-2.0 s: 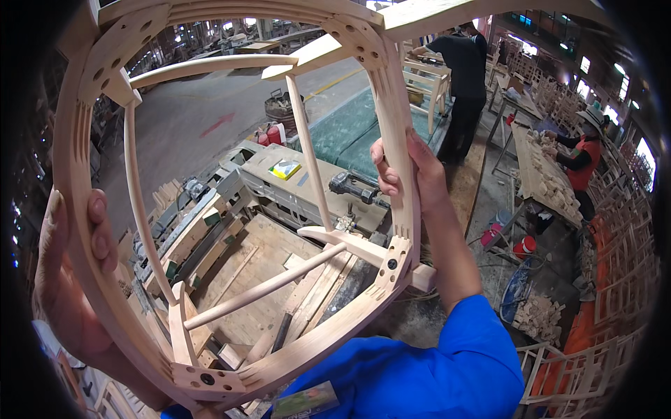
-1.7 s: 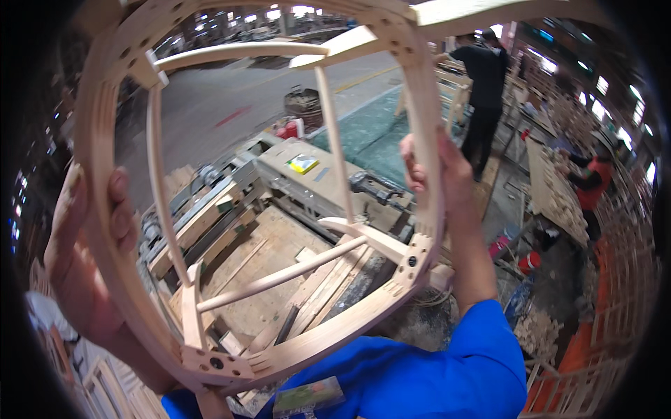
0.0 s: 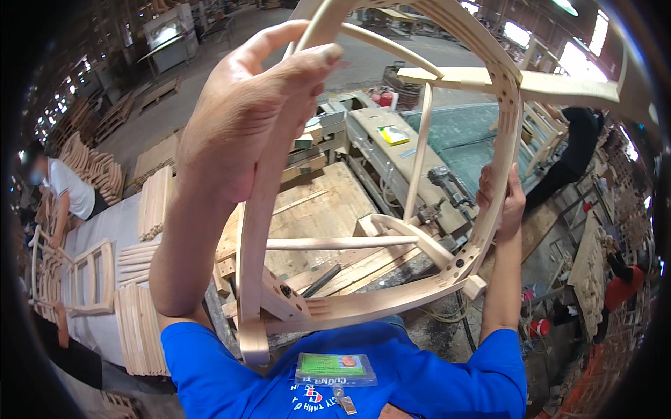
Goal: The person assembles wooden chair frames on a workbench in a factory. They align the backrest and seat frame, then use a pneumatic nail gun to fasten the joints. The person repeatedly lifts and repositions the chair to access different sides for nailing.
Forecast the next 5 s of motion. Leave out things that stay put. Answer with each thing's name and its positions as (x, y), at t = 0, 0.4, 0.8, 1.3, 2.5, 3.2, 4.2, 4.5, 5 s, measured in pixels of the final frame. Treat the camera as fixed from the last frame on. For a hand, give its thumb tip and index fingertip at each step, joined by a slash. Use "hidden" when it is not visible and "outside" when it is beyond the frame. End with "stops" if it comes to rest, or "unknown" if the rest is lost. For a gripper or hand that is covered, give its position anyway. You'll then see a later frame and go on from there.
wooden chair frame: (383, 173) (327, 146) (288, 147) (285, 159) (276, 185) (277, 198) (256, 201) (274, 178) (273, 172)
left hand: (339, 52)/(320, 34) (229, 92)/(229, 90) (220, 141)/(216, 141) (233, 163)/(223, 160) (242, 205)/(235, 199) (236, 236)/(228, 209) (239, 225)/(227, 201) (313, 226)/(309, 240) (314, 228)/(313, 239)
right hand: (514, 164)/(489, 166) (442, 101)/(425, 109) (358, 112)/(353, 112) (343, 131)/(337, 122) (321, 179)/(320, 170) (328, 202)/(329, 192) (433, 207)/(435, 205) (434, 211)/(435, 207) (434, 213)/(433, 207)

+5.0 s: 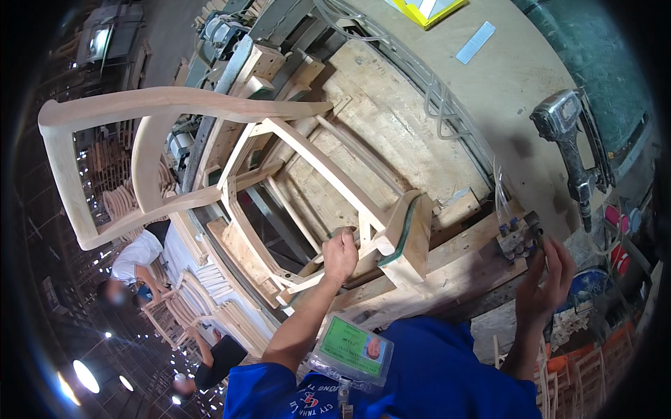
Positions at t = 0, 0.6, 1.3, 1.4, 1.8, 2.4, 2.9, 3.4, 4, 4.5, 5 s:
left hand: (346, 230)/(354, 233) (342, 232)/(350, 242) (343, 233)/(348, 248) (343, 233)/(348, 247) (344, 235)/(349, 247) (348, 234)/(353, 244) (348, 231)/(353, 239) (340, 224)/(343, 226) (342, 233)/(342, 230) (404, 289)/(409, 278) (540, 321)/(544, 305)
right hand: (540, 256)/(543, 245) (443, 269)/(444, 261) (443, 268)/(443, 261) (442, 267)/(443, 260) (444, 270)/(444, 262) (445, 266)/(446, 258) (446, 261)/(446, 255) (431, 255)/(434, 250) (474, 326)/(478, 317) (524, 314)/(523, 310) (556, 304)/(554, 303)

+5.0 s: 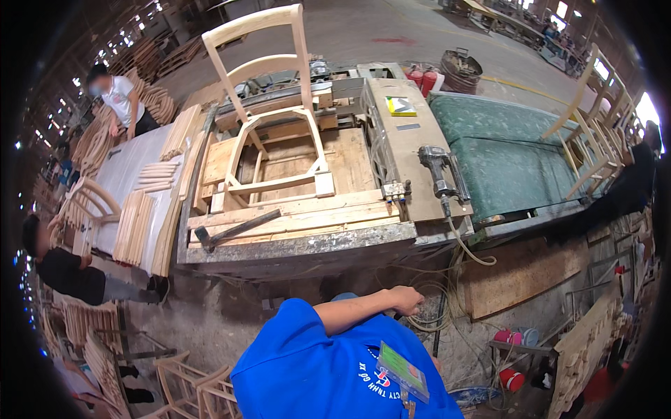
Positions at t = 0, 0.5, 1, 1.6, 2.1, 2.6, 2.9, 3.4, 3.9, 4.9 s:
black pneumatic screwdriver: hidden hidden hidden hidden hidden hidden hidden (638, 144) (613, 148) (596, 204)
left hand: (416, 313)/(420, 304) (332, 289)/(327, 289) (372, 284)/(371, 288) (416, 301)/(411, 299) (501, 281)/(498, 284) (550, 202)/(547, 207) (571, 157)/(568, 162) (589, 138)/(585, 143) (559, 173)/(554, 178) (586, 218)/(575, 204)
right hand: (433, 346)/(430, 346) (429, 340)/(427, 339) (407, 366)/(403, 368) (440, 364)/(436, 364) (471, 340)/(468, 342) (568, 266)/(564, 267) (628, 189)/(625, 189) (635, 163)/(630, 161) (614, 165)/(611, 159) (577, 189)/(571, 192)

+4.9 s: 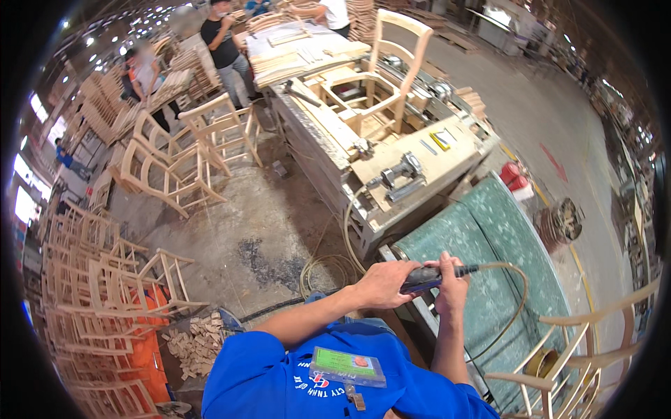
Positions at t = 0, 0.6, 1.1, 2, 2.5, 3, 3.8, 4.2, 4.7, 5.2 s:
black pneumatic screwdriver: (430, 280) (257, 167) (293, 111) (368, 55) (378, 78) (378, 85) (379, 84) (378, 89) (375, 91) (380, 72)
left hand: (418, 294)/(422, 263) (256, 166)/(286, 177) (286, 120)/(278, 104) (337, 79)/(337, 81) (343, 98)/(339, 102) stops
right hand: (441, 258)/(436, 258) (271, 176)/(269, 165) (290, 120)/(300, 117) (362, 61)/(371, 62) (375, 84)/(382, 83) (376, 90)/(383, 88) (377, 89)/(383, 88) (378, 94)/(382, 92) (375, 95)/(380, 93) (375, 78)/(379, 76)

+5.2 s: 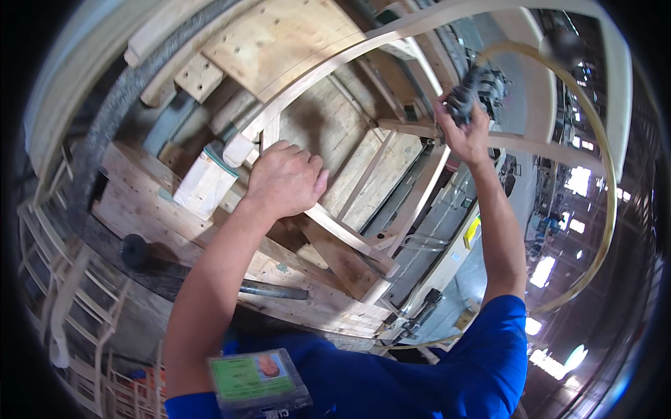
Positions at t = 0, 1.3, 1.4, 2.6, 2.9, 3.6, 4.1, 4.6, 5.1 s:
black pneumatic screwdriver: (461, 102) (413, 349) (412, 350) hidden hidden hidden hidden hidden hidden
left hand: (324, 174)/(308, 173) (377, 258)/(355, 244) (377, 261)/(354, 245) (364, 255)/(354, 243) (379, 228)/(371, 219) (413, 135)/(407, 134) (420, 129)/(417, 128) (430, 174)/(427, 174) (414, 228)/(420, 217)
right hand: (437, 107)/(445, 98) (414, 366)/(422, 354) (415, 362)/(422, 352) (469, 369)/(469, 363) (456, 316)/(458, 308) (392, 203)/(393, 207) (388, 208)/(390, 210) (394, 214)/(399, 208) (415, 308)/(432, 307)

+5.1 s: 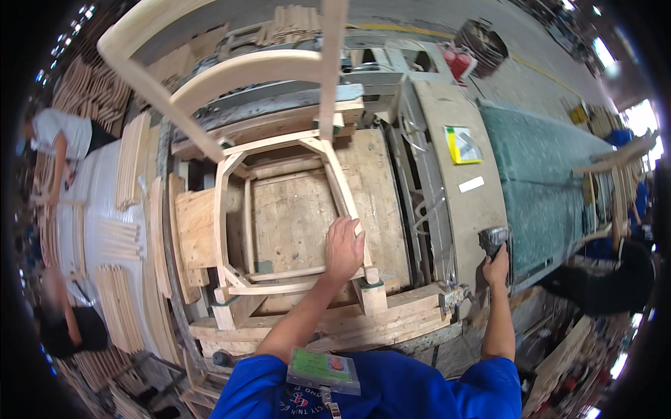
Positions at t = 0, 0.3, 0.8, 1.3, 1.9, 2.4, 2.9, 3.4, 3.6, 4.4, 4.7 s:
gray pneumatic nail gun: (494, 249) (505, 235) (348, 141) (357, 142) (350, 142) (344, 142) (390, 154) (485, 223) (482, 231) stops
left hand: (361, 232)/(357, 221) (332, 262)/(327, 257) (337, 259)/(332, 259) (340, 259)/(335, 261) (342, 262)/(338, 261) (342, 260)/(337, 260) (339, 258)/(334, 260) (332, 258)/(325, 256) stops
right hand: (488, 256)/(505, 240) (495, 238)/(501, 228) (355, 154)/(359, 144) (362, 154)/(370, 148) (352, 154)/(365, 146) (348, 153)/(357, 143) (390, 167)/(400, 155) (486, 229)/(497, 204) (481, 240)/(491, 219) (472, 289)/(477, 279) (471, 287)/(480, 270)

